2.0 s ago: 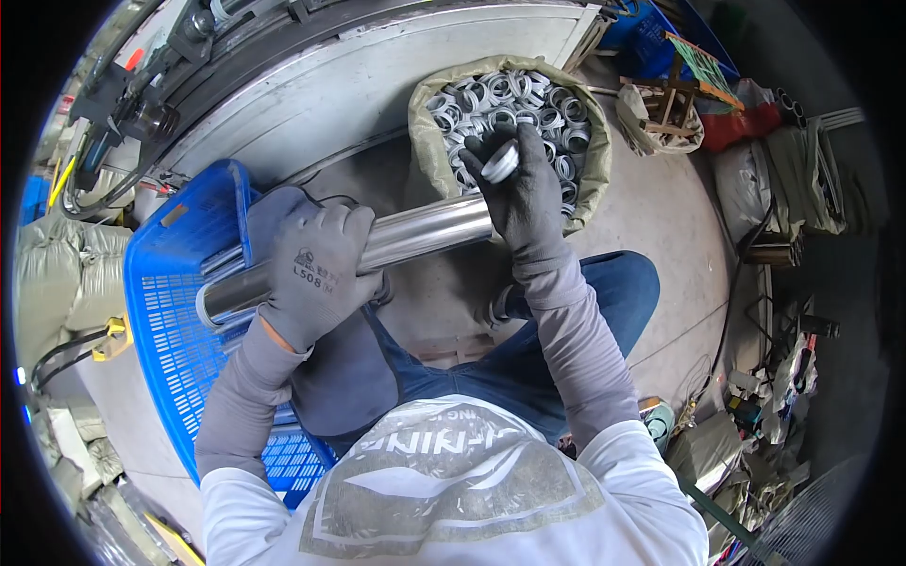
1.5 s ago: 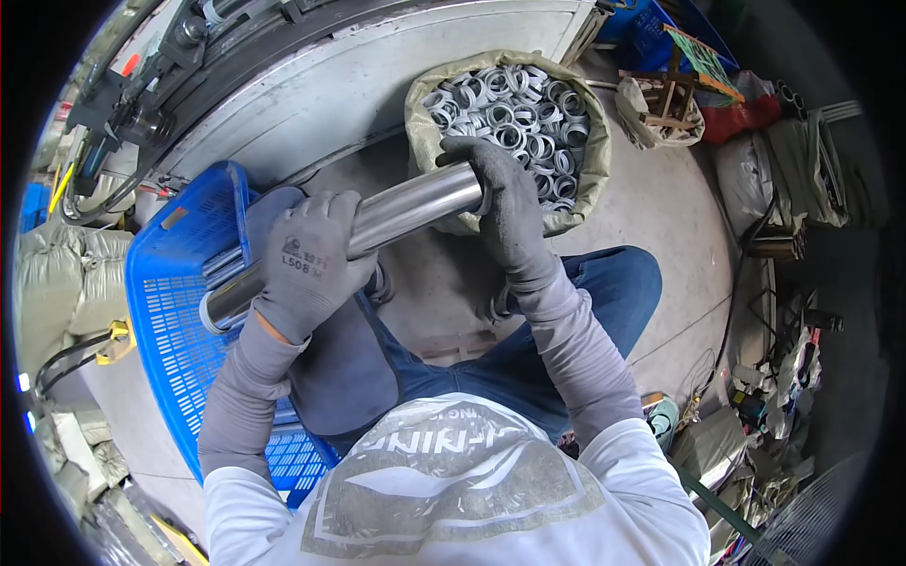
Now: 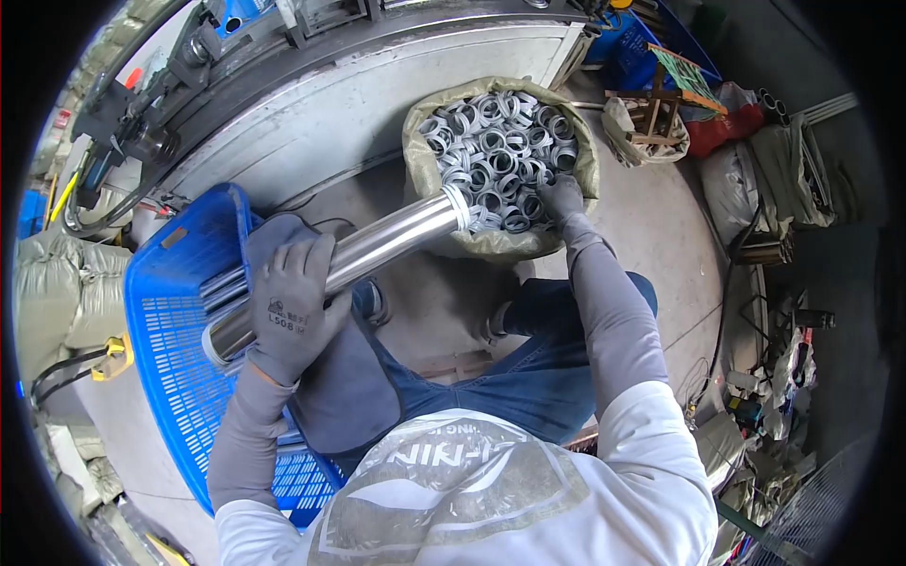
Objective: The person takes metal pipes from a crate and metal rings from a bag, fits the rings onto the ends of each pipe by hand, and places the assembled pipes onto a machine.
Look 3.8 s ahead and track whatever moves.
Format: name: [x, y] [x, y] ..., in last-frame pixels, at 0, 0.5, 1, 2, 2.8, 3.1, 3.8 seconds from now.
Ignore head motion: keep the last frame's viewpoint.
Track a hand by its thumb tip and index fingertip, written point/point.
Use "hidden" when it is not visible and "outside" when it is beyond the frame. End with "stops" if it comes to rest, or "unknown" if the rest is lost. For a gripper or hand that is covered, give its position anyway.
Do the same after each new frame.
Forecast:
shiny steel pipe: [334, 266] [312, 50] outside hidden hidden hidden hidden
shiny steel pipe: hidden hidden hidden [302, 436] [287, 391] [205, 310] [333, 284]
gray metal ring: [214, 345] [158, 161] [202, 28] hidden hidden hidden hidden
gray metal ring: [457, 207] [473, 19] outside hidden hidden hidden hidden
gray metal ring: hidden [510, 168] [526, 152] [563, 158] [496, 194] [491, 195] [441, 238]
left hand: [341, 289]/[331, 236] [314, 88]/[313, 29] outside [271, 388]/[265, 385] [297, 388]/[287, 382] [226, 322]/[204, 285] [389, 280]/[383, 236]
right hand: [537, 184]/[551, 185] [515, 187]/[509, 147] [519, 166]/[519, 132] [587, 151]/[552, 140] [485, 196]/[486, 177] [493, 173]/[467, 172] [442, 208]/[416, 209]

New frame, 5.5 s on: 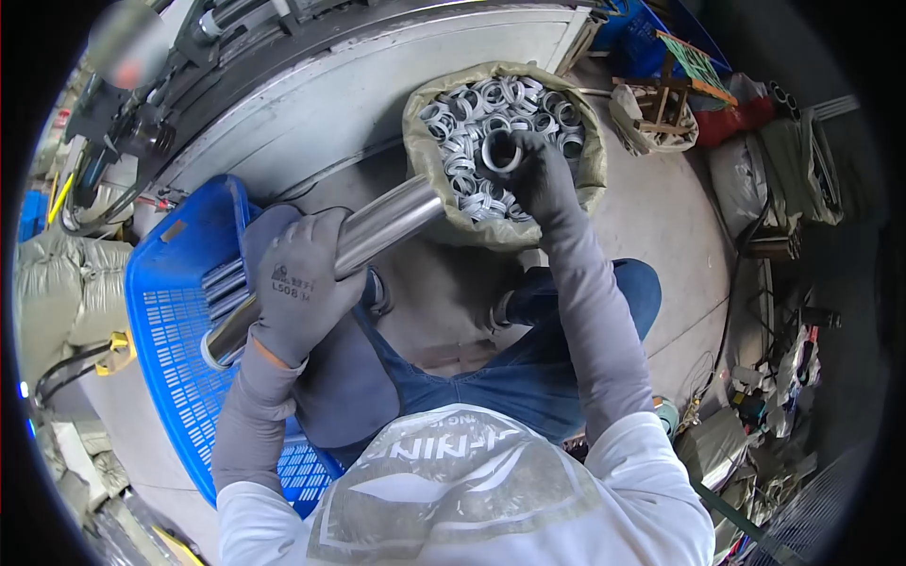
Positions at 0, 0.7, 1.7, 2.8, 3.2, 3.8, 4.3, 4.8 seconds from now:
shiny steel pipe: [323, 265] [321, 277] [332, 279] outside outside hidden hidden hidden
shiny steel pipe: [286, 441] [286, 441] [286, 441] [286, 441] [286, 441] [286, 441] [301, 439] [200, 362]
gray metal ring: [214, 350] [209, 349] [211, 352] [177, 33] [209, 21] hidden hidden hidden
gray metal ring: [501, 151] [447, 179] [440, 215] hidden hidden hidden hidden hidden
gray metal ring: hidden hidden hidden [509, 123] [510, 127] [512, 162] [495, 193] [454, 184]
left hand: [353, 265]/[342, 214] [364, 276]/[351, 229] [360, 277]/[357, 224] outside outside [261, 365]/[257, 358] [342, 426]/[339, 424] [236, 362]/[220, 345]
right hand: [493, 158]/[497, 139] [455, 175]/[455, 166] [442, 176]/[422, 182] [511, 134]/[520, 111] [509, 143]/[517, 116] [510, 172]/[507, 148] [494, 209]/[487, 196] [451, 194]/[445, 165]

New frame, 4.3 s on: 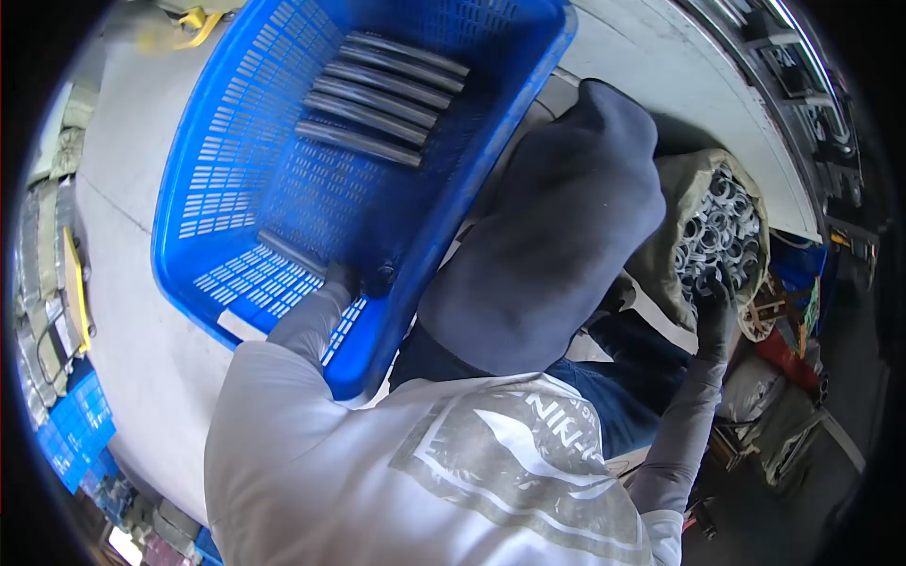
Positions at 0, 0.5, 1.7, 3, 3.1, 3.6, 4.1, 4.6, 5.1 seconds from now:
shiny steel pipe: [314, 265] [438, 138] [767, 325] [771, 326] [768, 319] [763, 316] [759, 319] [771, 329] [773, 315]
gray metal ring: [712, 280] [734, 273] [722, 288] [673, 250] [666, 236] [661, 224] [672, 225] [686, 246] [673, 227]
gray metal ring: hidden hidden hidden hidden hidden [750, 305] [740, 310] [738, 287] [748, 298]
left hand: [360, 282]/[354, 275] [398, 156]/[402, 120] [702, 291]/[736, 273] [702, 271]/[731, 244] [699, 271]/[728, 243] [698, 283]/[724, 252] [693, 289]/[723, 261] [691, 278]/[734, 249] [687, 260]/[729, 229]
right hand: [701, 286]/[707, 275] [733, 280]/[737, 254] [728, 275]/[739, 265] [683, 273]/[686, 264] [687, 273]/[690, 267] [760, 306]/[756, 285] [739, 295]/[753, 281] [752, 281]/[754, 264] [696, 275]/[703, 275]

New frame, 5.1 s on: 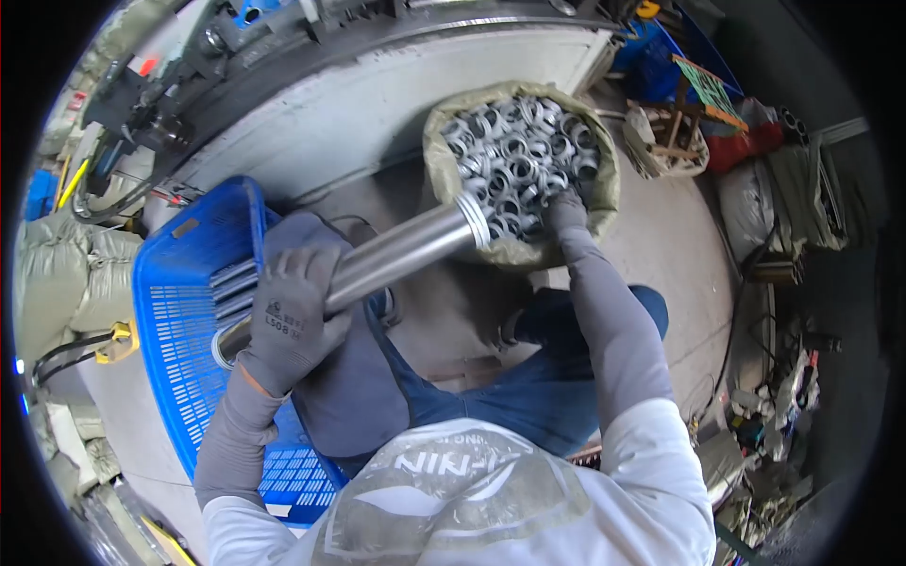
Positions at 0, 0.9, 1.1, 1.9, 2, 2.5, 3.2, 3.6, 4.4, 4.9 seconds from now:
shiny steel pipe: [343, 280] outside hidden hidden hidden hidden hidden outside stops
shiny steel pipe: hidden hidden hidden [279, 360] [287, 371] [230, 314] [329, 294] [343, 290] [362, 262] [350, 277]
gray metal ring: [224, 348] [233, 22] hidden hidden hidden hidden hidden hidden [238, 23] [238, 23]
gray metal ring: [473, 221] outside hidden hidden hidden hidden hidden hidden hidden hidden
gray metal ring: hidden [535, 161] [554, 161] [500, 195] [491, 191] [452, 214] [446, 254] [460, 242] [264, 341] [234, 357]
left hand: [338, 296]/[333, 239] outside [329, 27]/outside [309, 350]/[304, 349] [310, 355]/[307, 353] [246, 297]/[229, 281] [415, 292]/[403, 251] [418, 289]/[416, 234] [371, 273]/[367, 214] [373, 288]/[365, 236]
right hand: [542, 208]/[554, 198] [553, 154]/[535, 142] [542, 166]/[536, 145] [488, 201]/[491, 173] [478, 192]/[482, 169] [463, 173]/[424, 190] [443, 234]/[425, 223] [437, 243]/[439, 219] [553, 176]/[577, 189] [549, 168]/[566, 155]

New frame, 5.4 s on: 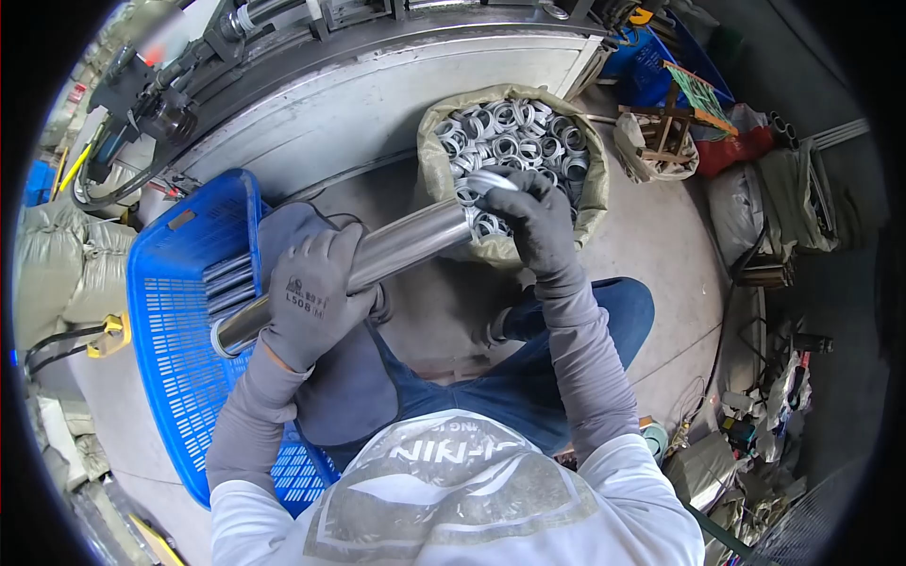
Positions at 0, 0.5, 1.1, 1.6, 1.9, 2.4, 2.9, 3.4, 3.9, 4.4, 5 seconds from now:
shiny steel pipe: [340, 272] [353, 270] [353, 270] [336, 273] [322, 185] outside hidden hidden hidden hidden hidden
shiny steel pipe: hidden hidden hidden hidden hidden hidden hidden [250, 326] [276, 365] [232, 322] [330, 278]
gray metal ring: [222, 338] [228, 333] [233, 333] [225, 350] [175, 268] [231, 9] hidden hidden hidden hidden hidden
gray metal ring: [491, 183] [481, 222] [456, 226] [440, 211] [476, 131] outside hidden hidden hidden hidden hidden
gray metal ring: hidden hidden hidden hidden hidden [527, 165] [556, 160] [492, 181] [439, 187] [458, 199] [458, 239]
left hand: [366, 284]/[359, 231] [378, 282]/[374, 231] [378, 280]/[373, 231] [339, 302]/[329, 240] [310, 219]/[314, 151] outside [308, 72]/[310, 40] [259, 336]/[253, 325] [294, 341]/[292, 340] [238, 312]/[223, 306] [388, 284]/[386, 230]
right hand: [496, 198]/[489, 172] [452, 236]/[460, 189] [461, 192]/[452, 188] [522, 193]/[538, 169] [528, 183]/[535, 168] [532, 184]/[527, 163] [541, 173]/[541, 158] [485, 187]/[490, 165] [443, 173]/[438, 170] [473, 163]/[436, 177] [470, 212]/[431, 215]

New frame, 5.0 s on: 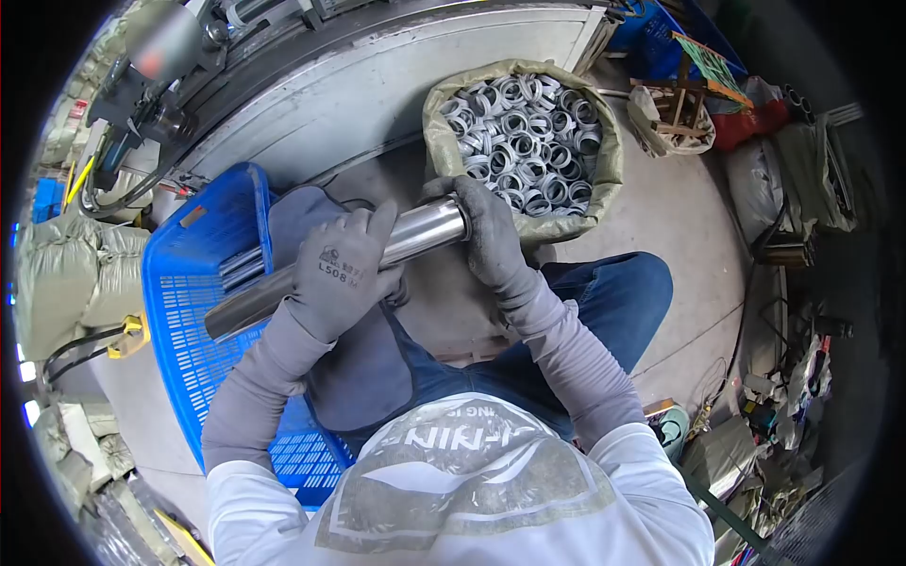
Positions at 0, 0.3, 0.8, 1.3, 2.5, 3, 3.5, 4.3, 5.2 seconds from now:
shiny steel pipe: [337, 263] [336, 266] [347, 264] [215, 126] [323, 215] [324, 224] [329, 225] [318, 211] [312, 222]
gray metal ring: [462, 216] [453, 223] [460, 215] [389, 202] [233, 278] [236, 290] [231, 304] [223, 268] [217, 313]
green woven sack of rings: [522, 147] [522, 147] [522, 147] [522, 147] [503, 155] [504, 153] [508, 148] [504, 165] [504, 134]
left hand: [393, 267]/[388, 211] [396, 267]/[386, 225] [403, 264]/[405, 210] [239, 121]/[234, 86] [344, 234]/[330, 180] [344, 237]/[330, 185] [349, 236]/[336, 186] [332, 230]/[320, 174] [333, 235]/[312, 184]
right hand: [471, 187]/[433, 193] [456, 196]/[430, 194] [443, 203]/[444, 182] [504, 157]/[509, 133] [610, 120]/[612, 122] [608, 110]/[617, 108] [511, 116]/[530, 98] [525, 99]/[539, 88] [449, 172]/[463, 137]

